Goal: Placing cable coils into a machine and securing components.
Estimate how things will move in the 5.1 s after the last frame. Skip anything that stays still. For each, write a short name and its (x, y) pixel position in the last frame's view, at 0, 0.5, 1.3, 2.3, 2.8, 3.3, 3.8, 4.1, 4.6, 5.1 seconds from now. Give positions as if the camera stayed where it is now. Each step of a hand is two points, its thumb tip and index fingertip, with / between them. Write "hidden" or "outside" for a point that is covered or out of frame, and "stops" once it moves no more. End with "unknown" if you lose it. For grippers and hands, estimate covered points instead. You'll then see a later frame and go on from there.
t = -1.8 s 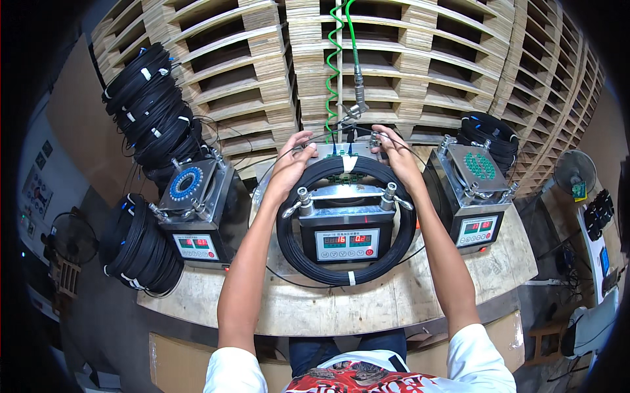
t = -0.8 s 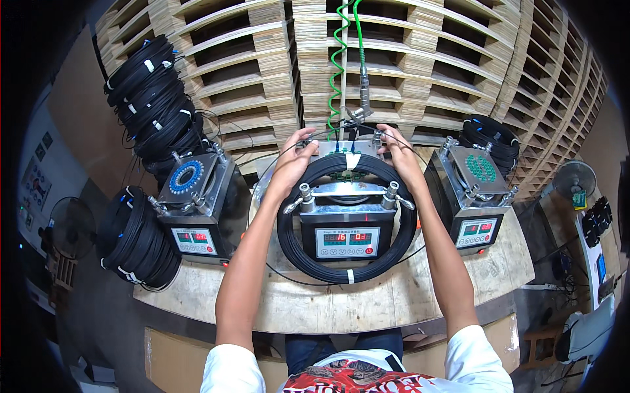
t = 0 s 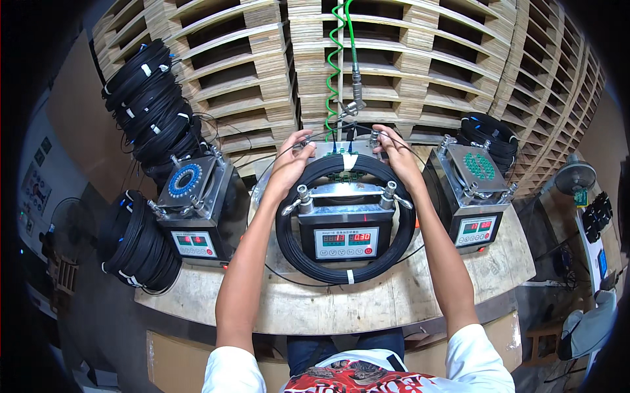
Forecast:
left hand: (314, 144)/(312, 133) (313, 145)/(310, 134) (305, 145)/(305, 136) (307, 143)/(301, 127) (294, 125)/(295, 130) (306, 127)/(308, 133) (297, 123)/(299, 130) (303, 116)/(323, 131) (306, 130)/(299, 126) (294, 212)/(292, 199)
right hand: (381, 136)/(373, 128) (387, 142)/(388, 126) (381, 127)/(376, 137) (367, 137)/(359, 124) (383, 153)/(380, 145) (391, 155)/(388, 155) (385, 156)/(383, 155) (387, 159)/(385, 156) (388, 156)/(387, 154) (406, 182)/(402, 169)

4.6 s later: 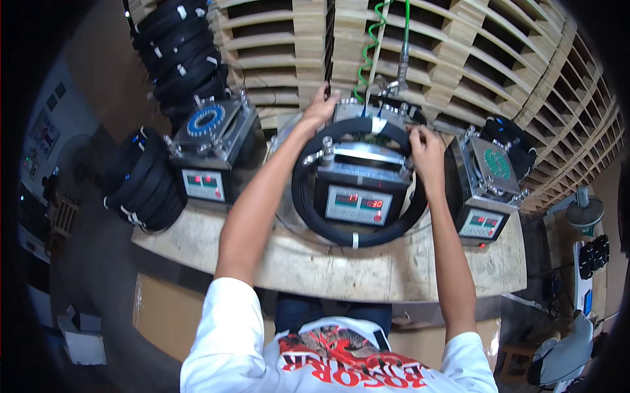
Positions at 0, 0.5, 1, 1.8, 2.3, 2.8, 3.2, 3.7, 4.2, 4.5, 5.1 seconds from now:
left hand: (335, 90)/(327, 85) (311, 165)/(311, 151) (316, 153)/(311, 159) (323, 171)/(311, 146) (328, 171)/(312, 136) (336, 145)/(328, 125) (331, 147)/(324, 128) (324, 87)/(326, 81) (358, 118)/(355, 110) (363, 112)/(357, 108) (274, 108)/(278, 103)
right hand: (412, 129)/(411, 128) (425, 158)/(424, 144) (424, 159)/(424, 145) (423, 177)/(431, 174) (404, 178)/(407, 179) (389, 111)/(389, 107) (372, 121)/(375, 115) (391, 114)/(398, 115) (396, 117)/(402, 121) (395, 118)/(401, 119) (436, 121)/(422, 101)

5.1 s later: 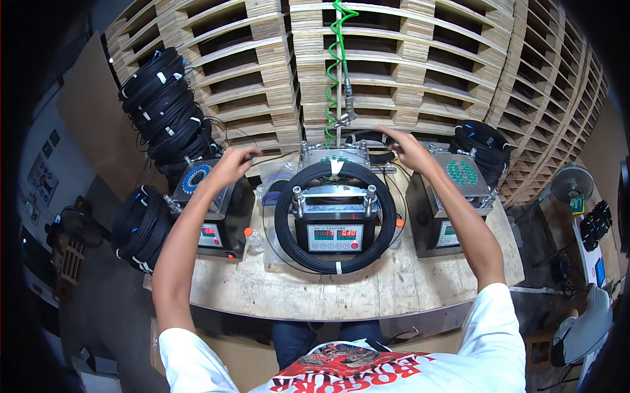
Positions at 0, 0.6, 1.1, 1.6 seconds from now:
left hand: (253, 162)/(256, 158) (258, 205)/(259, 197) (271, 214)/(274, 205) (279, 221)/(274, 211)
right hand: (396, 147)/(380, 133) (400, 178)/(397, 177) (394, 185)/(391, 176) (390, 197)/(386, 187)

